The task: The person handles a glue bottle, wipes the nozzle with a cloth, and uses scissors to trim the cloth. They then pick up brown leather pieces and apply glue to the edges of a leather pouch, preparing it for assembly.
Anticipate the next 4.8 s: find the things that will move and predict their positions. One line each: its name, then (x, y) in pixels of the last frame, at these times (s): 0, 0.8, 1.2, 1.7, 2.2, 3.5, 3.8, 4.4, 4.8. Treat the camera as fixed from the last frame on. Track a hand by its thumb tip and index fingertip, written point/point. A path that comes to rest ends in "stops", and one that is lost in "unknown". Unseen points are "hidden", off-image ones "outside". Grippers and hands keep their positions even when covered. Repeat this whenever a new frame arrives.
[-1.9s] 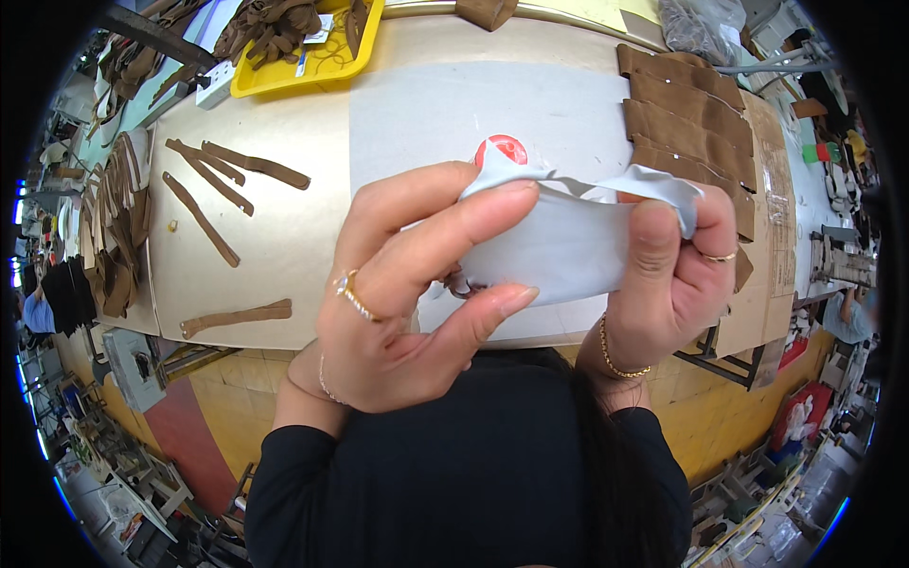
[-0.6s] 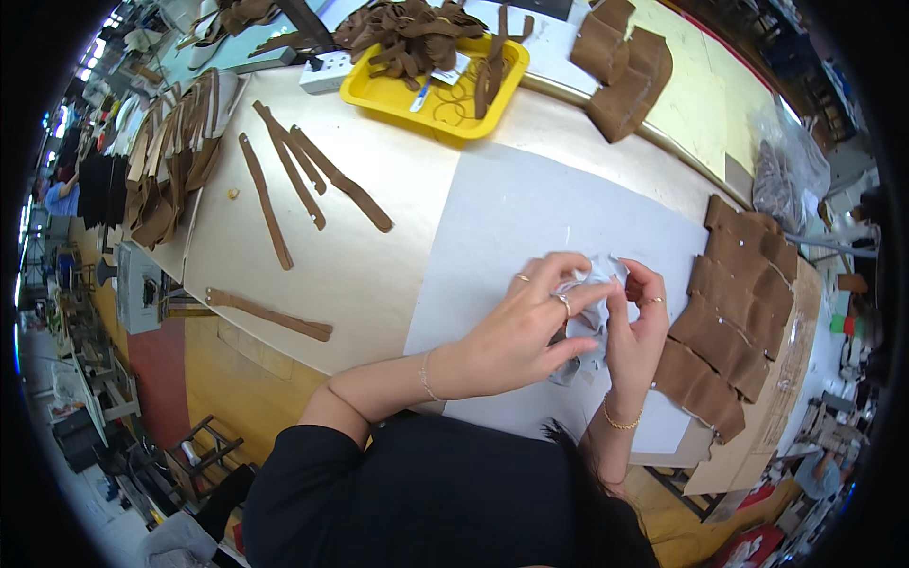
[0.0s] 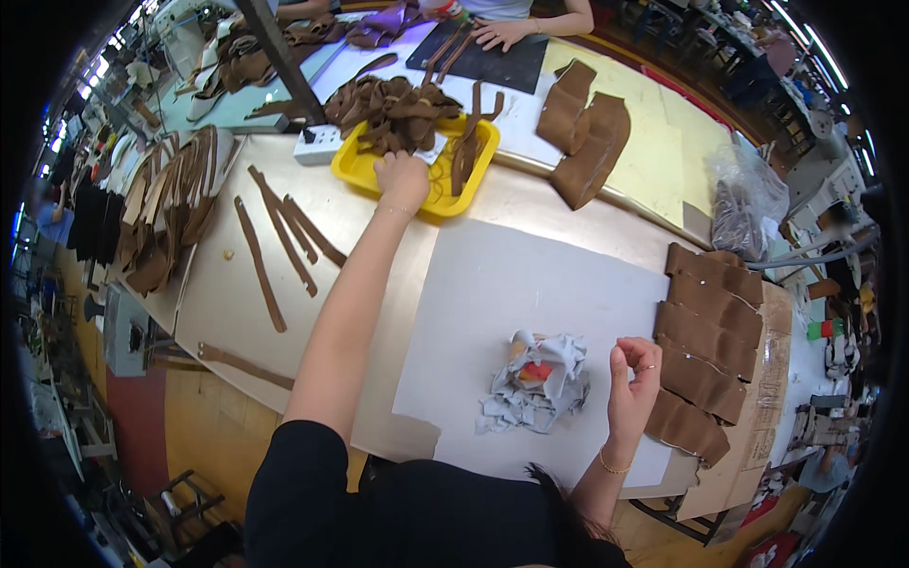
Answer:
yellow rubber band: hidden (556, 325) (596, 420) (621, 338) (634, 379) (568, 358) (550, 353) (573, 345) (568, 348)
left hand: (414, 174)/(412, 172) (534, 310)/(540, 295) (485, 372)/(518, 364) (600, 413)/(625, 313) (593, 384)/(617, 267) (561, 365)/(551, 364) (562, 359)/(554, 359) stops
right hand: (614, 349)/(618, 346) (565, 326)/(569, 309) (701, 388)/(678, 434) (564, 380)/(637, 298) (678, 407)/(656, 403) (563, 369)/(564, 360) (555, 367)/(555, 357) (564, 364)/(570, 351) (716, 297)/(717, 281)

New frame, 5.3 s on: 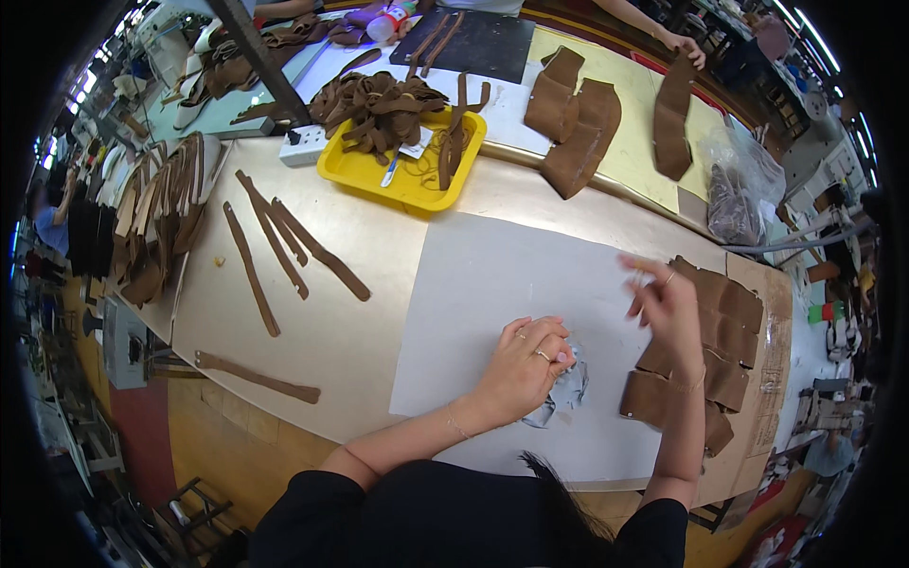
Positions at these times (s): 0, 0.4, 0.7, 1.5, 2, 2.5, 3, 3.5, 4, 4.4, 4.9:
light grey cloth piece: (568, 358) (567, 357) (566, 356) (563, 353) (551, 356) (559, 355) (559, 350) (562, 353) (568, 342) (579, 332) (570, 333)
yellow rubber band: (561, 345) (557, 348) (557, 343) (579, 369) (556, 351) (579, 389) (581, 359) (571, 379) (594, 346) (591, 340) (587, 333)
left hand: (563, 360)/(564, 352) (555, 360)/(574, 335) (556, 359)/(567, 340) (560, 353)/(558, 348) (561, 358)/(561, 348) (561, 354)/(560, 349) (559, 353)/(562, 345) (563, 355)/(565, 348) (572, 352)/(574, 337) (577, 344)/(583, 329) (576, 345)/(579, 335)
right hand: (635, 290)/(628, 273) (560, 366)/(567, 356) (556, 361)/(569, 353) (641, 390)/(635, 397) (556, 363)/(560, 333) (578, 452)/(584, 454) (608, 358)/(605, 324) (572, 407)/(582, 404) (633, 366)/(624, 344) (582, 324)/(591, 311) (565, 407)/(564, 398)

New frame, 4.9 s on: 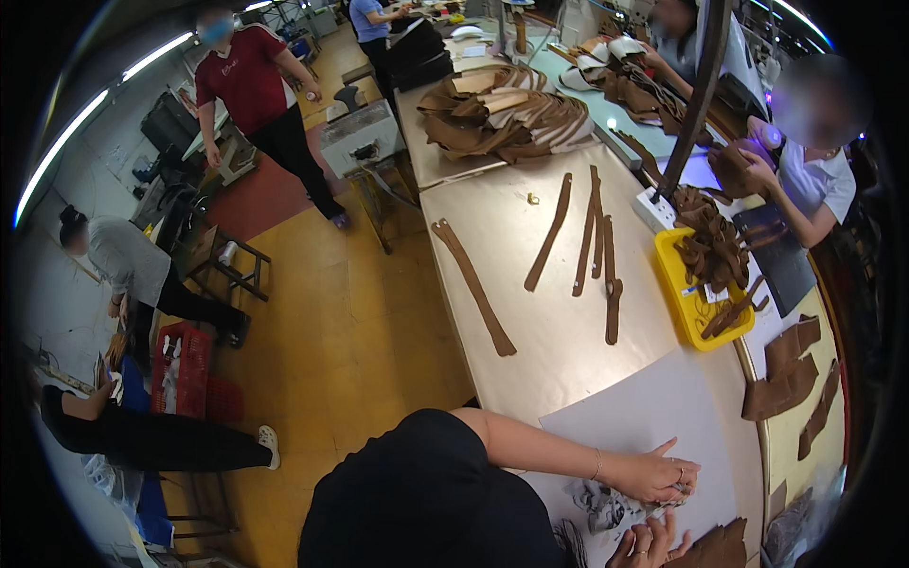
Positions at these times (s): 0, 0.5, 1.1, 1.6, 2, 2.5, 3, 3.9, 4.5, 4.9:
light grey cloth piece: (679, 490) (678, 491) (677, 497) (679, 486) (679, 485) (660, 485) (661, 468) (663, 480) (676, 478) (659, 515)
yellow rubber band: (681, 501) (685, 494) hidden hidden hidden (653, 500) (677, 477) (676, 487) (675, 493) (670, 522)
left hand: (676, 500)/(678, 497) (674, 498)/(679, 493) (666, 504)/(681, 499) (674, 502)/(679, 497) (669, 504)/(677, 495) (661, 482)/(666, 481) (664, 475)/(677, 467) (665, 479)/(673, 475) (678, 476)/(685, 468) (650, 520)/(678, 513)
right hand: (629, 529)/(638, 522) (688, 519)/(695, 497) (676, 498)/(693, 491) (654, 515)/(662, 514) (646, 535)/(657, 522) (650, 522)/(639, 516) (677, 487)/(678, 464) (645, 498)/(650, 509) (679, 515)/(669, 500) (710, 556)/(685, 518)

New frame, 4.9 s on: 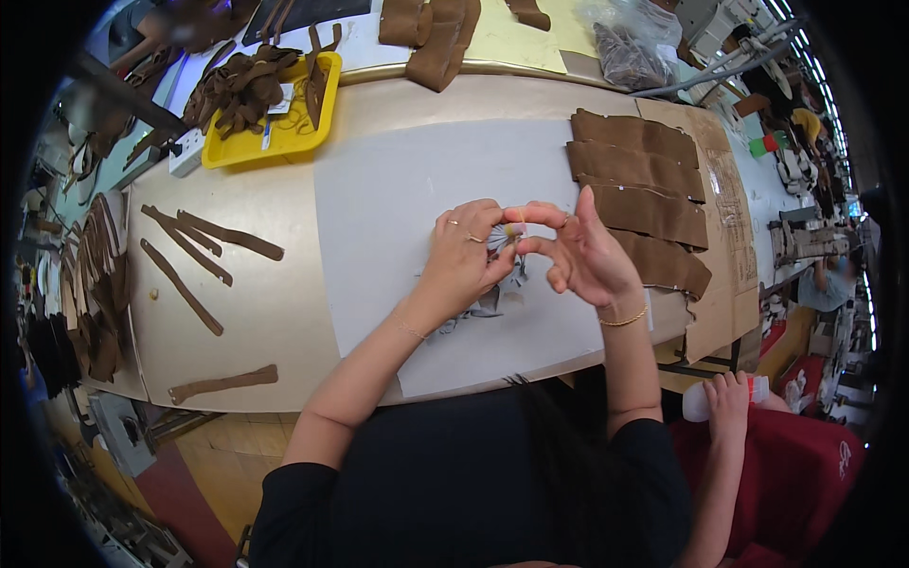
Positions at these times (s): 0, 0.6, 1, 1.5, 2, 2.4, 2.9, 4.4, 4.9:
light grey cloth piece: (500, 239) (515, 232) (508, 231) (488, 195) (478, 194) (474, 198) (472, 222) (527, 277) (527, 239)
glue bottle with red cap: (483, 250) (471, 235) (464, 237) (478, 213) (475, 213) (471, 220) (464, 242) (489, 266) (487, 241)
yellow rubber band: (510, 234) (524, 222) (518, 220) (492, 183) (483, 181) (481, 192) (478, 208) (553, 285) (539, 239)
left hand: (504, 248)/(506, 215) (517, 247)/(509, 212) (512, 242)/(508, 202) (494, 211)/(481, 174) (484, 210)/(469, 174) (484, 211)/(469, 175) (490, 232)/(469, 197) (525, 292)/(553, 277) (528, 262)/(543, 227)
right hand: (591, 185)/(514, 210) (536, 223)/(516, 215) (517, 217)/(523, 179) (492, 211)/(505, 200) (461, 232)/(484, 212) (464, 230)/(483, 212) (484, 232)/(495, 230) (617, 263)/(567, 275) (682, 248)/(636, 231)

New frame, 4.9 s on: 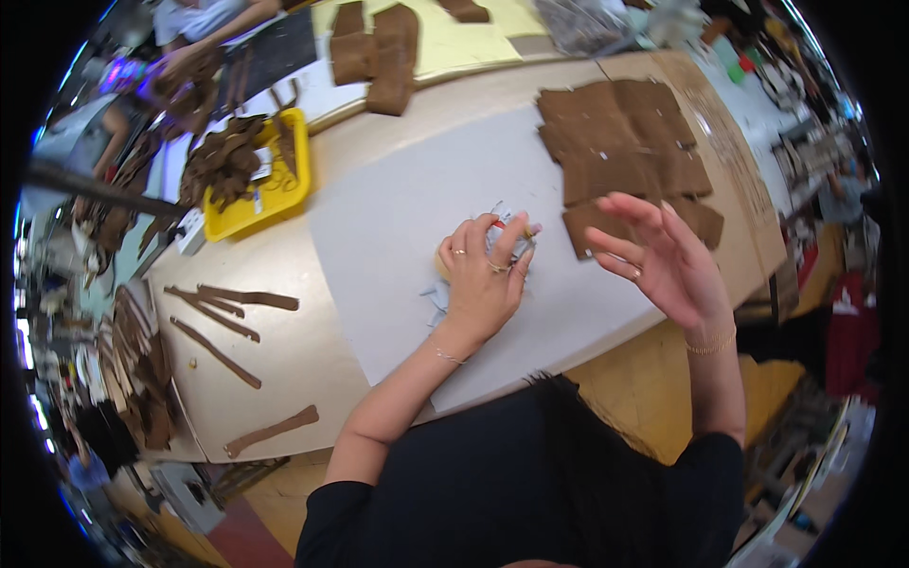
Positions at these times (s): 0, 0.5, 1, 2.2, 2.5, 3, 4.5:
light grey cloth piece: (517, 234) (473, 233) (468, 231) (443, 246) stops
glue bottle with red cap: (476, 247) (458, 249) (461, 252) (439, 261) stops
yellow rubber band: (528, 231) hidden hidden hidden (455, 227) hidden hidden
left hand: (523, 257)/(526, 219) (472, 229)/(470, 228) (486, 236)/(453, 189) (398, 263)/(414, 261) (396, 281)/(409, 282) (402, 445)/(409, 448) unknown
right hand: (667, 202)/(616, 198) (539, 263)/(525, 252) (528, 259)/(517, 247) (459, 378)/(453, 357) (468, 380)/(457, 361) (408, 414)/(405, 404) (363, 418)/(366, 412)

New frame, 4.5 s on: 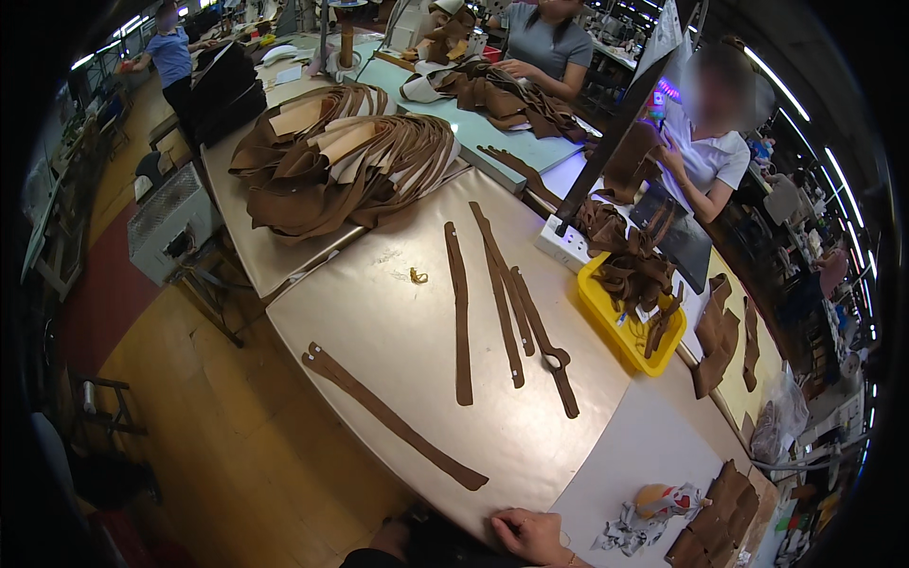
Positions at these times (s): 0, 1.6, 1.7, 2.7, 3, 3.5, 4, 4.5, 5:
red-handled scissors: hidden hidden hidden hidden hidden hidden (740, 506) (703, 549) (699, 544)
right hand: (494, 520)/(496, 517) (510, 518)/(510, 517) (510, 518)/(510, 517) (506, 514)/(507, 514) (500, 516)/(500, 518) (483, 542)/(480, 533) (725, 525)/(719, 506) (682, 567)/(694, 550) outside/(684, 544)

